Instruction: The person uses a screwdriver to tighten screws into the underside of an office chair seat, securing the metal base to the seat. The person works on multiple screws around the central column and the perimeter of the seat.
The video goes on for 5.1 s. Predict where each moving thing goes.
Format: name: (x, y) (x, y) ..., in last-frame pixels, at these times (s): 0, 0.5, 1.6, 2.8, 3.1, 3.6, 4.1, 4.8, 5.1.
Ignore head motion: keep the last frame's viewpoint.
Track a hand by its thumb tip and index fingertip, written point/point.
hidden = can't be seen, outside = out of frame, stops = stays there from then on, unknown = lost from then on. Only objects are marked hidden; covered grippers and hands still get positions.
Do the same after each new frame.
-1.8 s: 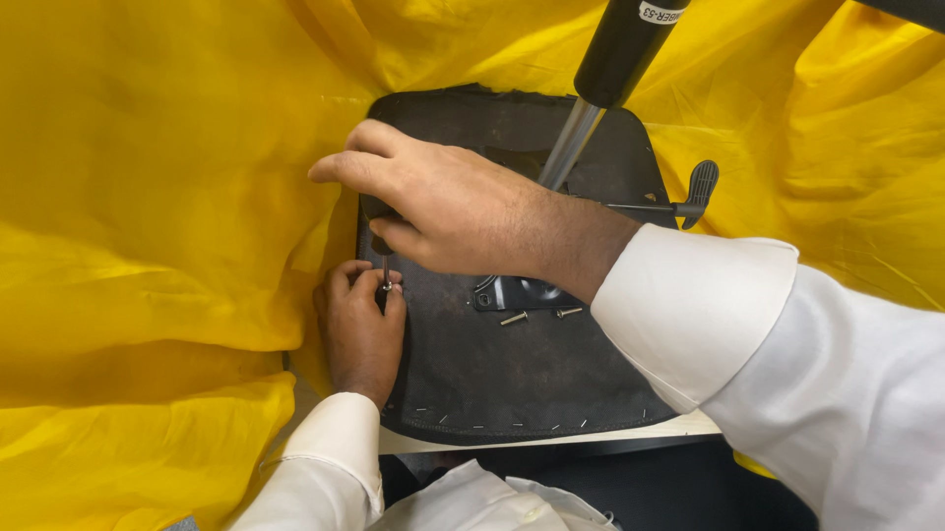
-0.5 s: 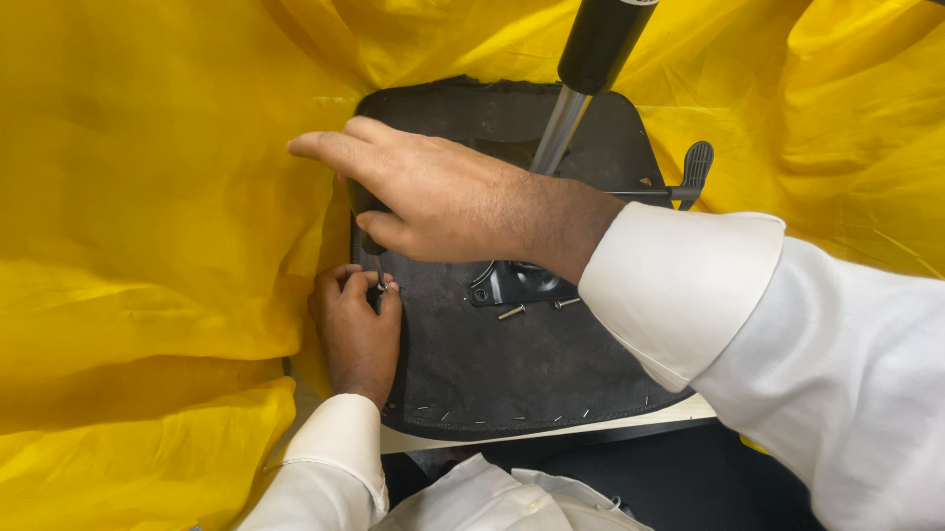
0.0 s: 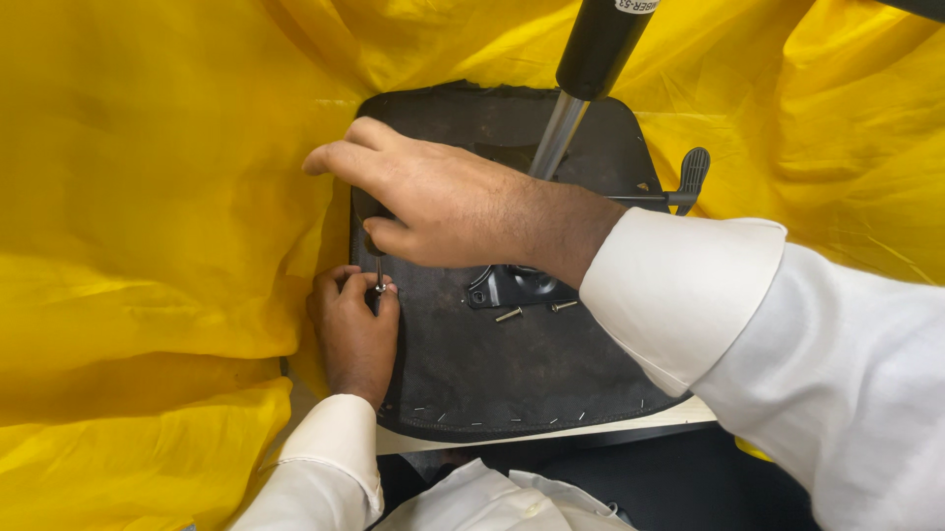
right hand: (369, 229)/(314, 158) (362, 229)/(306, 158) (345, 226)/(309, 166) (364, 231)/(326, 165) (369, 237)/(327, 174) (368, 227)/(318, 169) (360, 230)/(309, 159) (353, 224)/(313, 156) (352, 223)/(313, 157)

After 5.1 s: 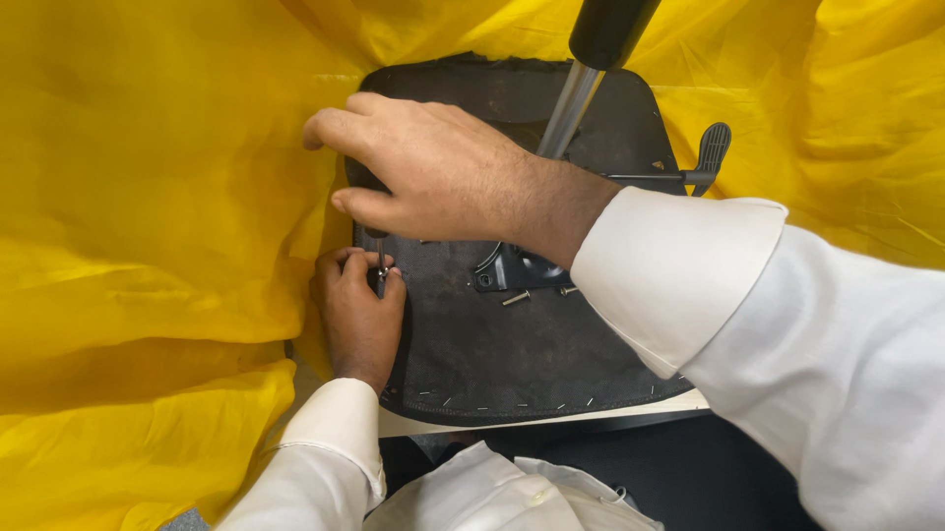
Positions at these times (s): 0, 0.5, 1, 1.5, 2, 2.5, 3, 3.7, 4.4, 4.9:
right hand: (352, 203)/(310, 134) (346, 209)/(304, 137) (347, 210)/(307, 136) (354, 207)/(312, 136) (361, 199)/(301, 136) (369, 191)/(316, 129) (372, 204)/(313, 137) (369, 207)/(326, 131) (357, 206)/(314, 136) (365, 206)/(320, 141)

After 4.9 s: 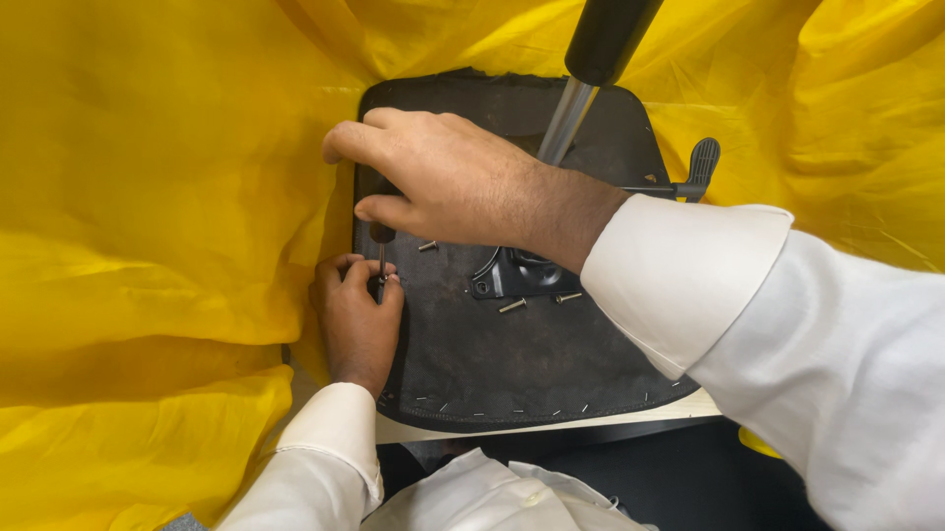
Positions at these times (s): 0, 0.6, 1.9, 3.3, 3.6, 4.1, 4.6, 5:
right hand: (374, 211)/(331, 147) (383, 200)/(337, 132) (367, 217)/(332, 149) (367, 222)/(329, 147) (368, 213)/(335, 144) (367, 219)/(334, 149) (369, 218)/(330, 136) (374, 221)/(306, 140)

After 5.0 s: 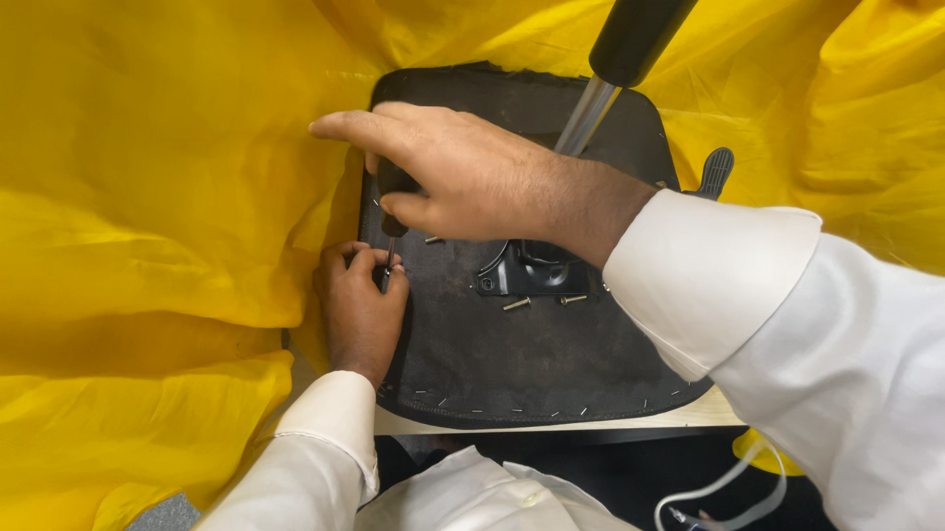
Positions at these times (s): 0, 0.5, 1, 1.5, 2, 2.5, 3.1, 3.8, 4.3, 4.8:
right hand: (387, 207)/(325, 122) (393, 199)/(348, 134) (386, 208)/(355, 138) (371, 205)/(351, 133) (384, 205)/(347, 141) (387, 195)/(357, 140) (376, 182)/(355, 131) (378, 180)/(357, 131) (394, 200)/(366, 138) (393, 217)/(375, 145)

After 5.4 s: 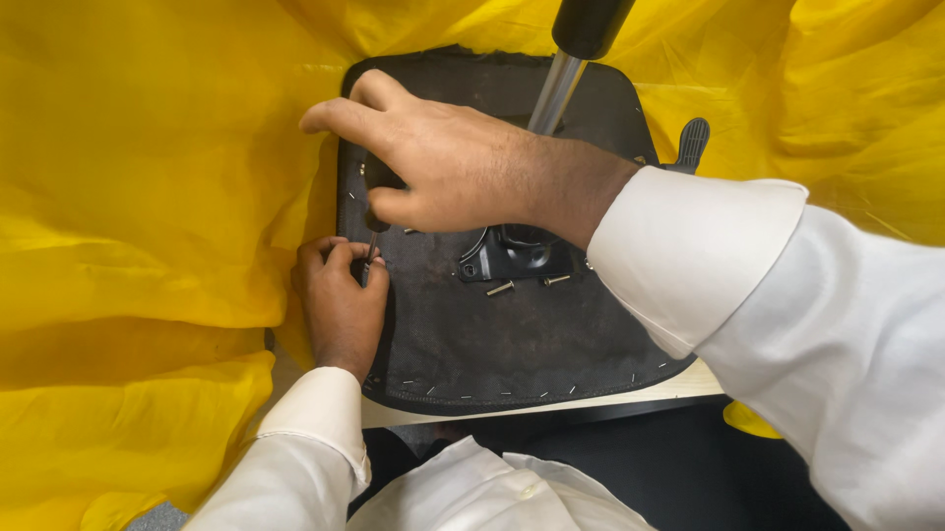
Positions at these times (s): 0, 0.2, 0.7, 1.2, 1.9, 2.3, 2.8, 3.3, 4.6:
right hand: (369, 196)/(310, 118) (363, 195)/(334, 119) (348, 197)/(301, 136) (354, 192)/(330, 130) (354, 203)/(293, 129) (342, 195)/(319, 127) (358, 195)/(309, 132) (375, 189)/(331, 129) (359, 192)/(324, 125)

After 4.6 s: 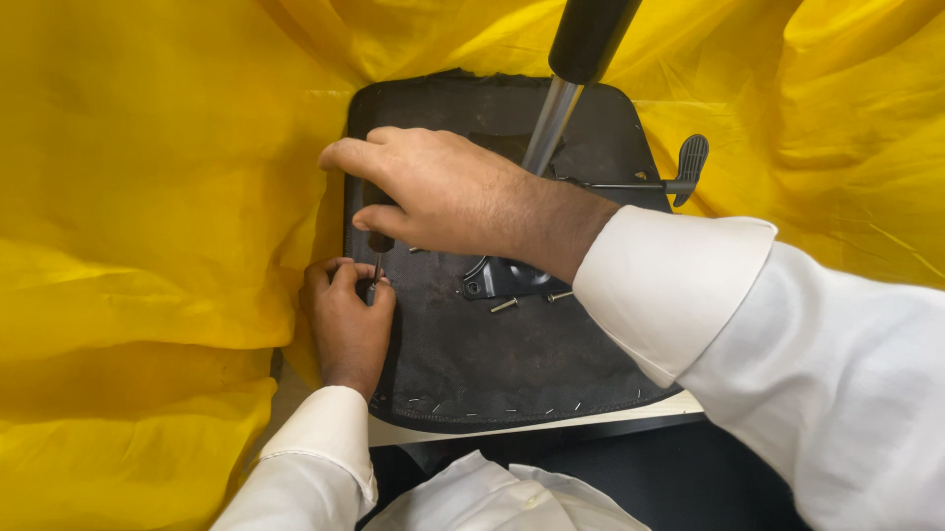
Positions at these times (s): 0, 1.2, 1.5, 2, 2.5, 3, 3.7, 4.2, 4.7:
dark-handled screwdriver: (381, 240) (376, 262) (376, 259) (377, 271) (377, 246) (379, 247) (378, 244) (365, 254) (369, 247)
right hand: (365, 220)/(331, 157) (352, 228)/(327, 171) (351, 225)/(330, 169) (366, 236)/(317, 169) (353, 230)/(363, 173) (365, 218)/(376, 183) (374, 233)/(312, 154) (344, 240)/(307, 167) (366, 235)/(314, 176)

